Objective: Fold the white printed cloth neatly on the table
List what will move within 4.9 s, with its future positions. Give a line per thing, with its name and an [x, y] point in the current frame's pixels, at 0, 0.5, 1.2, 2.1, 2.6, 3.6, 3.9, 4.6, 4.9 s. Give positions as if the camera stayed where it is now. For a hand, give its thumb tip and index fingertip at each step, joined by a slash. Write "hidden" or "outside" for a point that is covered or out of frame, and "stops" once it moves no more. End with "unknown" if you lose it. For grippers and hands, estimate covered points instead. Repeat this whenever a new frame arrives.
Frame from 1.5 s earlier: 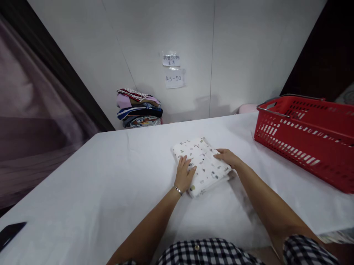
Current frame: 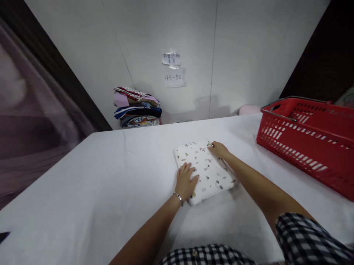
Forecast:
white printed cloth: [204, 170] [204, 170] [200, 169] [190, 167] [188, 167] [183, 167] [183, 168] [181, 164] [181, 165]
left hand: [197, 177]/[196, 170] [195, 175]/[196, 170] [179, 150]/[173, 145] [207, 197]/[202, 176] [173, 197]/[181, 186] [156, 179]/[158, 171] [153, 181]/[157, 172] [194, 189]/[190, 188] [190, 186]/[190, 188]
right hand: [208, 148]/[210, 146] [210, 142]/[210, 145] [206, 144]/[206, 148] [195, 150]/[195, 146] [215, 199]/[205, 189] [202, 199]/[192, 193] [194, 202]/[185, 194] [204, 163]/[198, 163] [203, 163]/[198, 163]

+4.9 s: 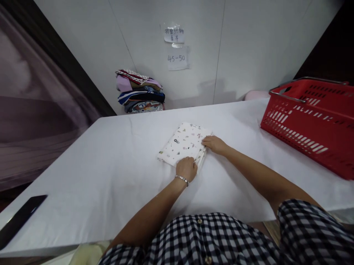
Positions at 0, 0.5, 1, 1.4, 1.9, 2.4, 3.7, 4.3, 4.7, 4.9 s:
left hand: [193, 164]/[193, 165] [200, 168]/[198, 167] [172, 169]/[175, 169] [175, 169]/[174, 166] [178, 167]/[178, 165] stops
right hand: [206, 145]/[201, 145] [209, 146]/[203, 145] [204, 157]/[198, 156] [221, 148]/[219, 149] [215, 147]/[218, 152] [211, 149]/[216, 152] [213, 152]/[217, 154] [213, 151]/[218, 153] [213, 152]/[218, 154] [213, 150]/[217, 151]

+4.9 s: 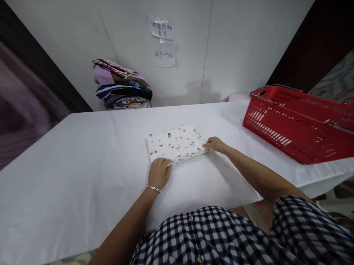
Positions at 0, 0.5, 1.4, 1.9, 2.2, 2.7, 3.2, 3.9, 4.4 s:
left hand: [170, 166]/[171, 162] [169, 166]/[171, 162] [169, 167]/[170, 164] [157, 168]/[160, 166] [157, 171]/[161, 169] [162, 172]/[161, 173] [176, 174]/[176, 161] [173, 147]/[168, 142] [167, 141]/[160, 136]
right hand: [204, 146]/[208, 147] [202, 150]/[209, 151] [206, 142]/[210, 142] [205, 145]/[208, 144] [205, 148]/[208, 148] [197, 160]/[192, 150] [195, 164]/[189, 155] [187, 140]/[188, 133] [177, 137]/[179, 128]

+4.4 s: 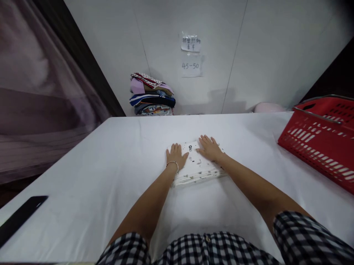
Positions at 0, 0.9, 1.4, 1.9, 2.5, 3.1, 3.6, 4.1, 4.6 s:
white printed cloth: [196, 161] [199, 161] [190, 166] [192, 166] [201, 153] [199, 157] stops
left hand: [187, 152]/[180, 145] [178, 154]/[167, 148] [171, 162]/[162, 156] [167, 161]/[165, 153] [193, 156]/[191, 149] [190, 176]/[190, 171] [188, 173]/[190, 173] [191, 179]/[190, 174] [189, 174]/[191, 175]
right hand: [197, 150]/[200, 139] [225, 167]/[227, 157] [223, 171]/[224, 159] unknown

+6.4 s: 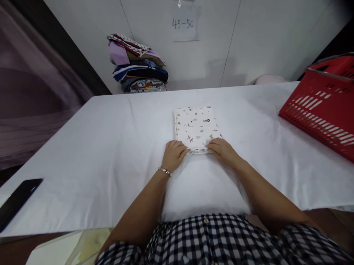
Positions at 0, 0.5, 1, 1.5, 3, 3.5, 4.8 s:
left hand: [188, 149]/[188, 151] [191, 154]/[189, 150] [187, 150]/[188, 150] [186, 152]/[187, 150] [180, 151]/[184, 148] [181, 152]/[183, 149] [174, 139]/[183, 128]
right hand: [210, 148]/[204, 148] [209, 151]/[204, 148] [209, 149]/[203, 149] [209, 151]/[203, 150] [211, 149]/[206, 147] [209, 154]/[204, 147] [203, 163]/[198, 149]

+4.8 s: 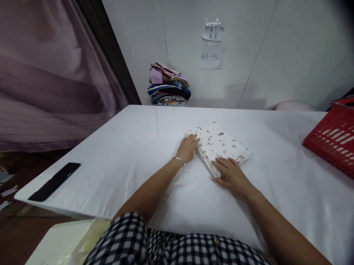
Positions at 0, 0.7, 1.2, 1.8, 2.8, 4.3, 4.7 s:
left hand: [190, 150]/[200, 140] [201, 161]/[200, 157] [207, 156]/[208, 157] [207, 157]/[208, 156] [207, 159]/[207, 157] stops
right hand: [216, 178]/[212, 163] [238, 161]/[232, 155] [233, 159]/[228, 156] [234, 156]/[229, 155] [232, 161]/[227, 158] [234, 159]/[228, 158] [232, 162]/[228, 159]

